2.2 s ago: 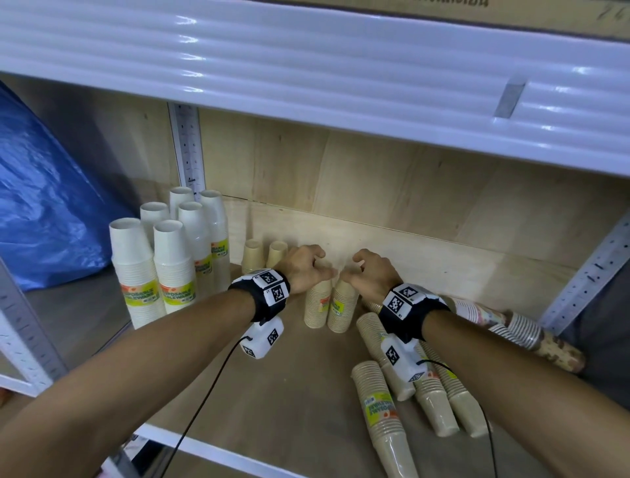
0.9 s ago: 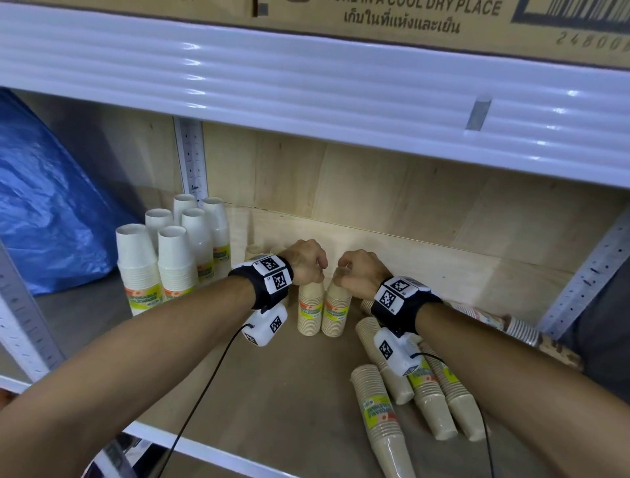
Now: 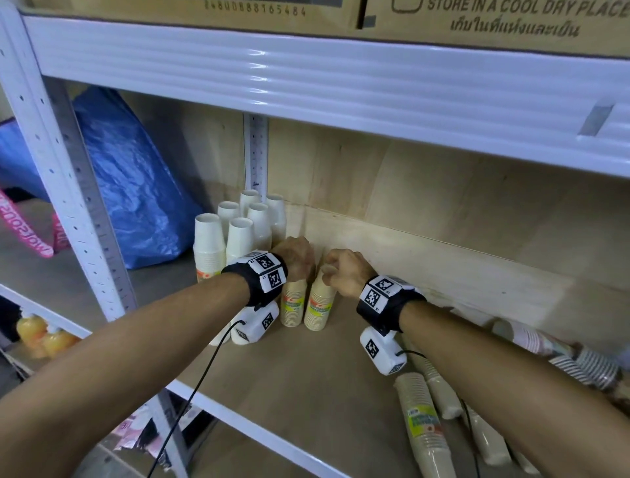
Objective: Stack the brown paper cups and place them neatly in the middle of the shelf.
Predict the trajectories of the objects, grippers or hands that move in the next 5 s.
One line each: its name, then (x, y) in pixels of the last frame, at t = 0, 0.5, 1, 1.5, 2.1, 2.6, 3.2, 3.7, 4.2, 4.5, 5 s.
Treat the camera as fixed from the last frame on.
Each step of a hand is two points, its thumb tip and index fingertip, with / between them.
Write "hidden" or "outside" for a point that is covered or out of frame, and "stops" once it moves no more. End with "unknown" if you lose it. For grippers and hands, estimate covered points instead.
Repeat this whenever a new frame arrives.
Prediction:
stack of brown paper cups: (423, 424) (423, 424) (423, 424) (423, 424) (432, 449) (462, 399) (392, 328) (335, 324) (292, 335) (291, 338) (292, 351)
stack of brown paper cups: (485, 434) (485, 434) (485, 434) (485, 434) (467, 400) (509, 398) (477, 350) (380, 353) (327, 355) stops
left hand: (304, 265)/(305, 263) (330, 263)/(338, 245) (419, 342)/(437, 320) (424, 435)/(451, 414) (409, 442)/(447, 429) (451, 419)/(460, 386) (398, 336)/(386, 313) (338, 329)/(330, 301) (301, 337)/(292, 308) (301, 330)/(290, 302) (302, 298)/(303, 298)
right hand: (328, 274)/(327, 269) (353, 273)/(356, 256) (447, 330)/(451, 314) (472, 424)/(483, 398) (467, 423)/(487, 398) (507, 389)/(506, 371) (465, 295)/(463, 279) (369, 293)/(366, 276) (322, 307)/(321, 291) (314, 306)/(317, 290) (314, 299)/(326, 291)

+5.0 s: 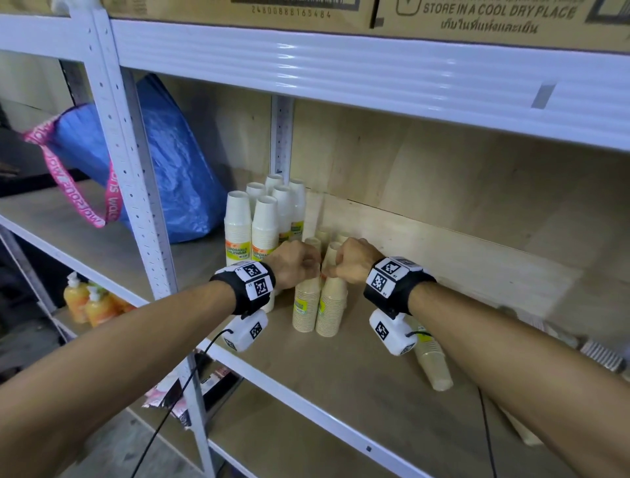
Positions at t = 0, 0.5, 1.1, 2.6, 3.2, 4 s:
stack of brown paper cups: (306, 302) (304, 300) (303, 298) (315, 265) stops
stack of brown paper cups: (332, 304) (330, 302) (330, 302) (339, 263) stops
stack of brown paper cups: (522, 427) (522, 427) (522, 427) (522, 427) (522, 427) (509, 363)
left hand: (316, 271)/(318, 271) (314, 272)/(315, 271) (315, 271)/(313, 267) (355, 244)/(358, 231) (435, 333)/(455, 318) (431, 384)/(455, 375)
right hand: (327, 271)/(338, 266) (327, 276)/(339, 276) (332, 277)/(331, 269) (375, 259)/(373, 244) (487, 335)/(492, 323) (508, 414)/(527, 390)

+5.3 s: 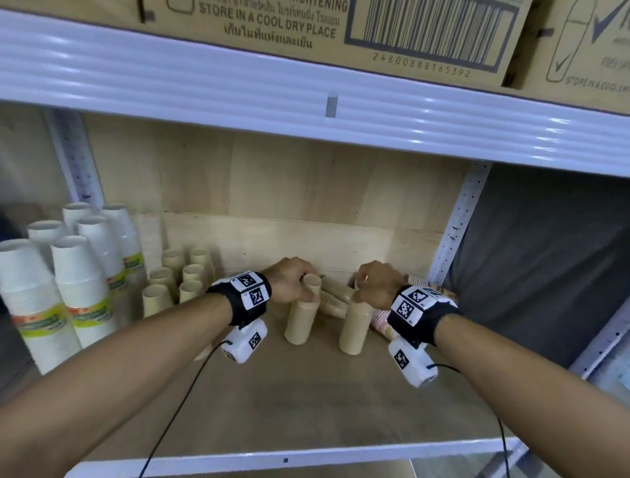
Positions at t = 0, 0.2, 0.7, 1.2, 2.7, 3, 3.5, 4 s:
stack of brown paper cups: (303, 309) (291, 312) (281, 317) (284, 319) (287, 320) (286, 320) (249, 334) (169, 348)
stack of brown paper cups: (356, 321) (329, 319) (308, 319) (313, 321) (316, 322) (314, 322) (284, 339) (209, 347)
left hand: (317, 297)/(317, 284) (304, 295)/(302, 279) (293, 298)/(290, 279) (298, 293)/(298, 276) (299, 286)/(299, 275) (299, 289)/(296, 279) (258, 298)/(263, 288) (171, 317)/(174, 304)
right hand: (355, 296)/(358, 289) (326, 297)/(330, 285) (304, 293)/(302, 280) (303, 292)/(309, 279) (311, 291)/(321, 284) (313, 292)/(312, 282) (280, 305)/(278, 297) (207, 313)/(203, 304)

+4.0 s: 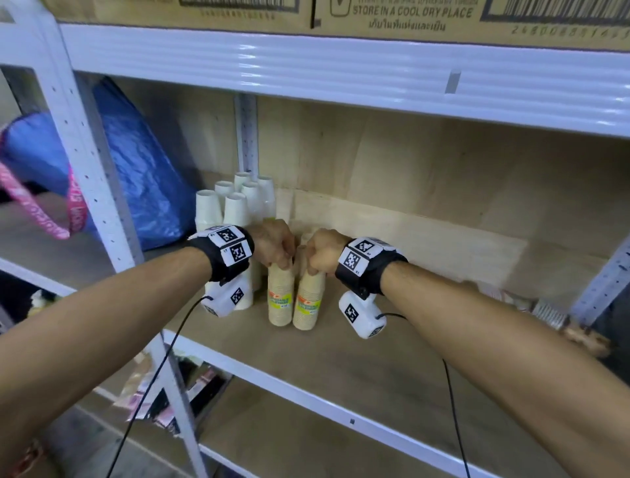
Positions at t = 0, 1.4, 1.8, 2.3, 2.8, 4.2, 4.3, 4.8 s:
stack of brown paper cups: (281, 294) (271, 269) stops
stack of brown paper cups: (309, 298) (297, 265) stops
stack of brown paper cups: (418, 278) (418, 278) (418, 278) (432, 274) (431, 275) (392, 267) (389, 273) (386, 279)
stack of brown paper cups: (436, 278) (436, 278) (436, 278) (447, 272) (447, 275) (415, 286) (412, 289) (407, 294)
left hand: (287, 268)/(291, 259) (368, 237)/(371, 227) (412, 274)/(419, 261) (424, 302)/(435, 290) (422, 308)/(439, 299) (395, 286)/(396, 262) (390, 292)/(395, 270) (401, 279)/(395, 263)
right hand: (313, 271)/(311, 264) (392, 249)/(402, 250) (454, 287)/(459, 272) (453, 308)/(462, 294) (455, 308)/(461, 296) (420, 281)/(414, 268) (416, 282)/(411, 269) (406, 279)/(405, 264)

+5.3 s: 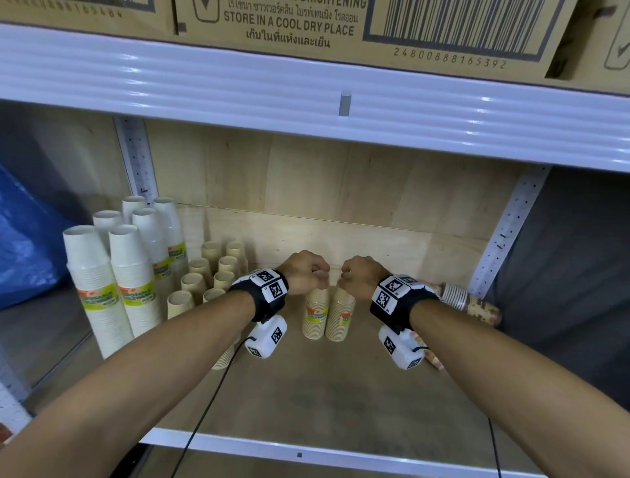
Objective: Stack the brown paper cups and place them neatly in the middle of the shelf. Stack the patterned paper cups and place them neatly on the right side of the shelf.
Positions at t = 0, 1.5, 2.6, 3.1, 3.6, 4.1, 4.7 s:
stack of brown paper cups: (316, 309) (303, 326) (170, 372) (166, 370) (187, 377) stops
stack of brown paper cups: (341, 312) (334, 325) (211, 363) (208, 360) (216, 367) stops
stack of pink patterned cups: (431, 355) (431, 355) (431, 355) (431, 355) (431, 355) (431, 355) (443, 338)
stack of brown patterned cups: hidden hidden hidden hidden hidden (442, 318) (456, 317)
left hand: (328, 282)/(329, 270) (306, 298)/(313, 290) (177, 339)/(189, 322) (172, 319)/(187, 304) (256, 273)/(268, 266) (371, 293)/(375, 278) (436, 349)/(449, 327)
right hand: (340, 281)/(349, 285) (330, 293)/(334, 286) (196, 336)/(207, 323) (194, 320)/(204, 308) (278, 289)/(282, 275) (412, 298)/(414, 291) (460, 337)/(463, 317)

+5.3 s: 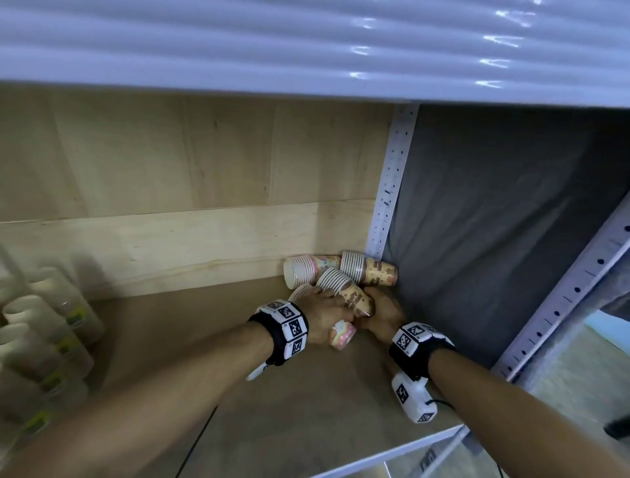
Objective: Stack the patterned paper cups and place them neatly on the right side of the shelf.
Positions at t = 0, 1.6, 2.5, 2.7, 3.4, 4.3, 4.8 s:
stack of pink patterned cups: (335, 328) (164, 322) (130, 345) (130, 342) (110, 329) stops
stack of brown patterned cups: (346, 293) (203, 316) (165, 336) (169, 316) stops
stack of pink patterned cups: (310, 269) (310, 269) (310, 269) (310, 269) (310, 269) (327, 265) (327, 267)
left hand: (334, 339)/(348, 317) (156, 305)/(163, 273) (123, 319)/(132, 307) (129, 308)/(132, 280) (284, 263)/(289, 237) (321, 274)/(320, 258) (321, 272)/(320, 252)
right hand: (353, 319)/(357, 307) (203, 294)/(197, 268) (156, 322)/(155, 296) (169, 313)/(169, 270) (335, 275)/(342, 248) (368, 275)/(372, 252) (370, 287)/(373, 260)

